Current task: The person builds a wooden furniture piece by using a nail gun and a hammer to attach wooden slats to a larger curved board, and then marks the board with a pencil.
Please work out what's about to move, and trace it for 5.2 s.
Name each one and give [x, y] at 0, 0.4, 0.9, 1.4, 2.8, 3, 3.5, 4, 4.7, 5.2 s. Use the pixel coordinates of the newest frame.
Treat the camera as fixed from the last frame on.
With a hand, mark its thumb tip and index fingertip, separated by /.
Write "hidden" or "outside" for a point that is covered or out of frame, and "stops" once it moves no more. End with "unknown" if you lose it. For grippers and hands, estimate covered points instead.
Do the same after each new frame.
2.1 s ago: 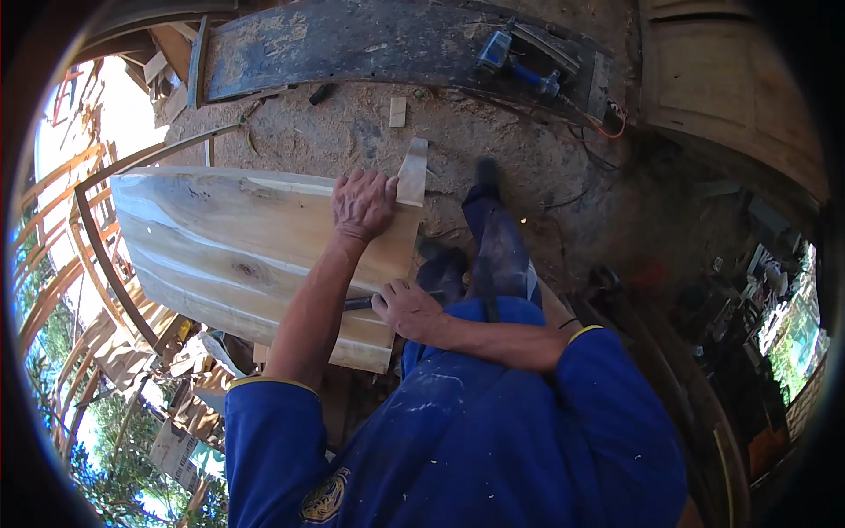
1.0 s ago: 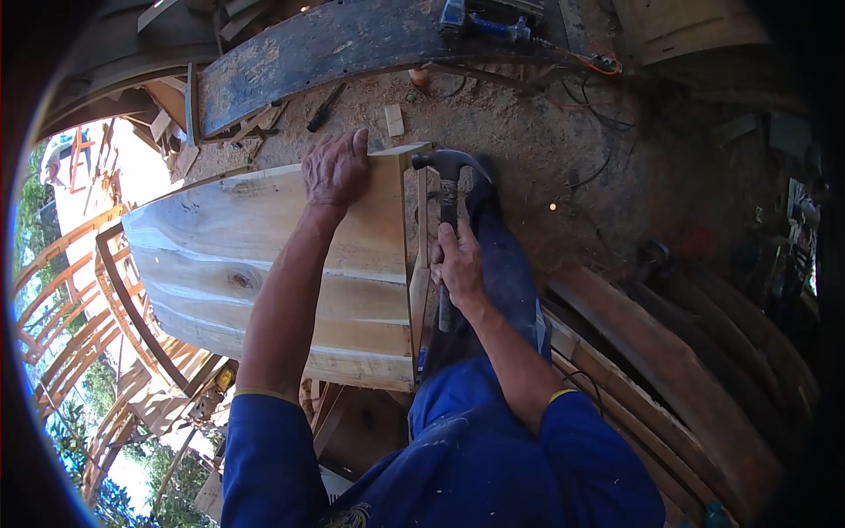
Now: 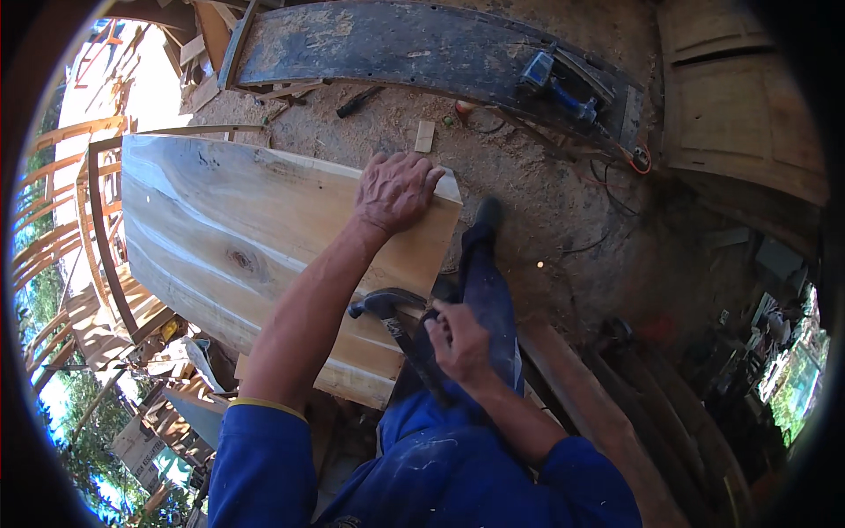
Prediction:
blue pneumatic nail gun: [561, 86] [561, 86] [561, 86] [561, 86] [561, 86] [561, 86] [560, 81] [565, 191] [479, 241] [466, 239]
left hand: [436, 172]/[425, 177] [447, 188]/[428, 187] [449, 186]/[425, 188] [451, 192]/[427, 192] [451, 173]/[431, 175] [441, 174]/[427, 181] [441, 184]/[425, 196] [446, 181]/[429, 196] [448, 176]/[433, 188] [437, 158]/[426, 163]
right hand: [435, 322]/[441, 302] [447, 235]/[464, 211] [497, 190]/[508, 170] [504, 161]/[503, 159] [505, 281]/[503, 279] [569, 148]/[580, 131] [562, 101]/[569, 71] [571, 224]/[573, 190] [522, 288]/[518, 227] [523, 277]/[512, 224]

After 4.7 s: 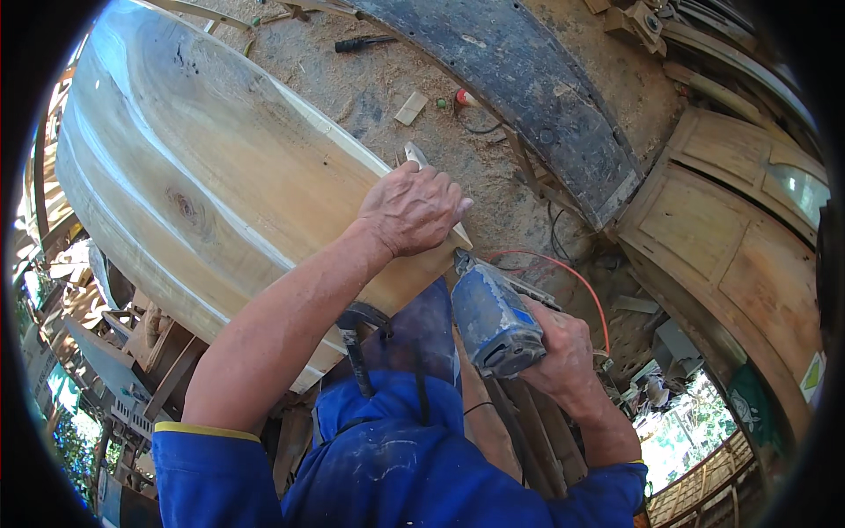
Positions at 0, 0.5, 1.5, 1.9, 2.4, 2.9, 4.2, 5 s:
claw hammer with dark handle: [354, 346] [354, 346] [354, 346] [354, 346] [354, 346] [354, 346] [362, 310] [404, 270]
blue pneumatic nail gun: [502, 317] [498, 318] [496, 298] [490, 304] [579, 199] [574, 123] [546, 129] [546, 129]
left hand: [466, 204]/[442, 205] [468, 186]/[452, 183] [467, 176]/[447, 178] [467, 169]/[452, 166] [467, 160]/[463, 143] [465, 163]/[452, 144] [346, 336]/[345, 334] [407, 337]/[421, 337]
right hand: [502, 347]/[519, 294] [506, 339]/[517, 291] [504, 338]/[510, 278] [512, 324]/[512, 280] [580, 214]/[597, 168] [564, 137]/[570, 102] [363, 322]/[366, 319] [377, 263]/[391, 268]

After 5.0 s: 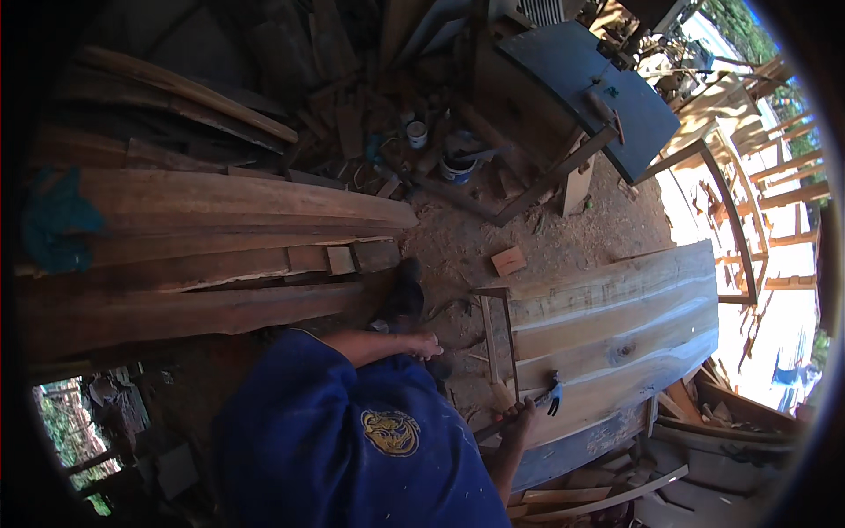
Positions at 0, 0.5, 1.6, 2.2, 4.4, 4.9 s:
claw hammer with dark handle: [523, 409] [541, 393] [540, 378] [573, 378] [557, 371] [557, 371]
left hand: [449, 353]/[437, 357] [520, 356]/[514, 364] [516, 338]/[510, 345] [524, 350]/[516, 351] [506, 337]/[503, 330] [520, 327]/[517, 339]
right hand: [532, 397]/[527, 403] [536, 389]/[546, 396] [527, 377]/[543, 378] [563, 378]/[577, 381] outside [513, 438]/[514, 437]

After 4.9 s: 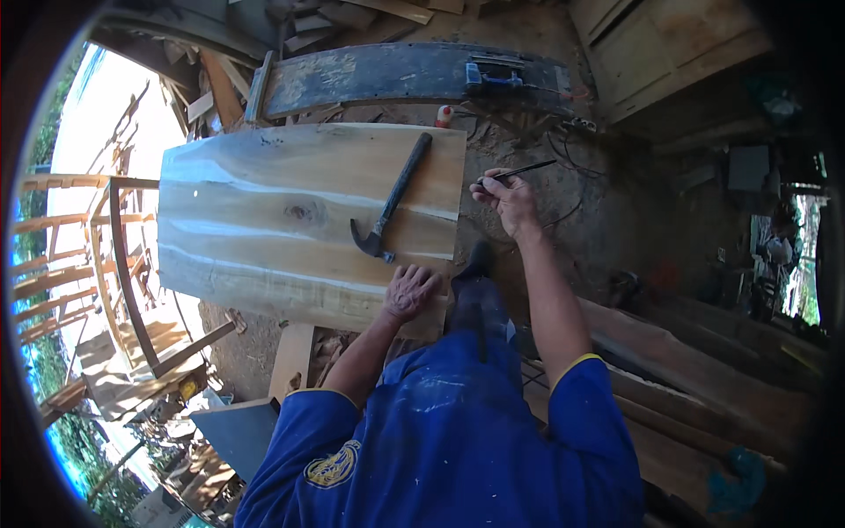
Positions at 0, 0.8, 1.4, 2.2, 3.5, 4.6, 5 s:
dark pencil: [518, 170] [497, 164] [493, 168] [490, 188] [494, 175] [489, 223] [485, 251]
right hand: [489, 178]/[487, 177] [467, 164]/[469, 161] [463, 166]/[466, 164] [461, 187]/[462, 184] [464, 175]/[467, 175] [460, 222]/[462, 223] [455, 251]/[459, 251]

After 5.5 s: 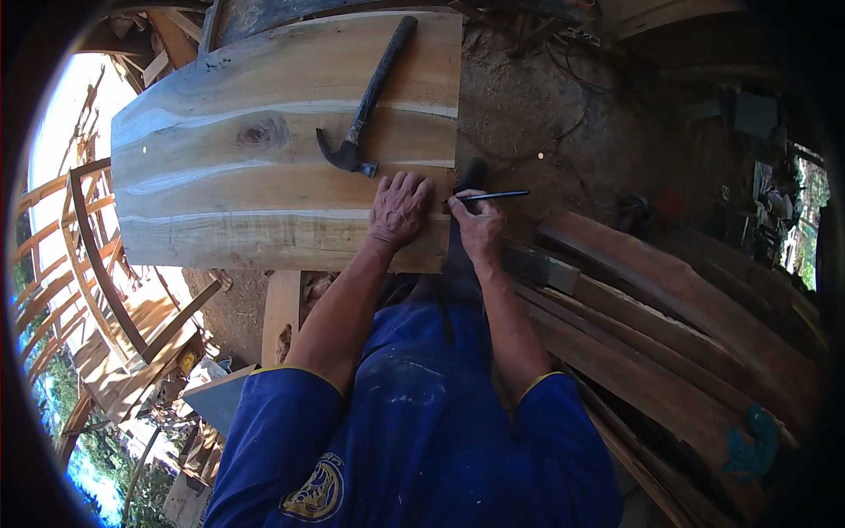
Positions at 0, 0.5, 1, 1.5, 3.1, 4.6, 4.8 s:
dark pencil: [490, 195] [486, 231] [481, 256] [490, 246] outside outside [313, 0]
left hand: [425, 203]/[430, 183] [426, 199]/[432, 181] [425, 197]/[431, 180] [428, 198]/[433, 183] [385, 39]/[382, 39] [262, 93]/[242, 110] [262, 90]/[242, 109]
right hand: [454, 199]/[458, 200] [452, 234]/[456, 232] [450, 261]/[454, 261] [460, 256]/[464, 255] [418, 21]/[416, 21] [338, 24]/[335, 23] [312, 27]/[310, 25]

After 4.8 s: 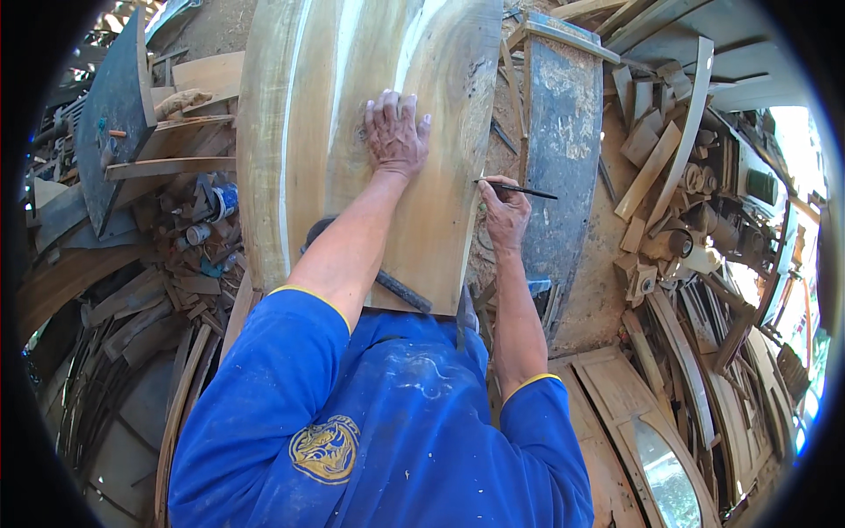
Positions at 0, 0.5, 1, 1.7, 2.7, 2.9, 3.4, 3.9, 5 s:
dark pencil: [518, 189] [531, 138] outside outside outside outside [540, 24] [536, 95] [529, 161]
right hand: [485, 183]/[489, 180] [497, 130]/[501, 127] outside outside outside outside [505, 28]/[508, 28] [498, 96]/[503, 95] [498, 163]/[499, 164]

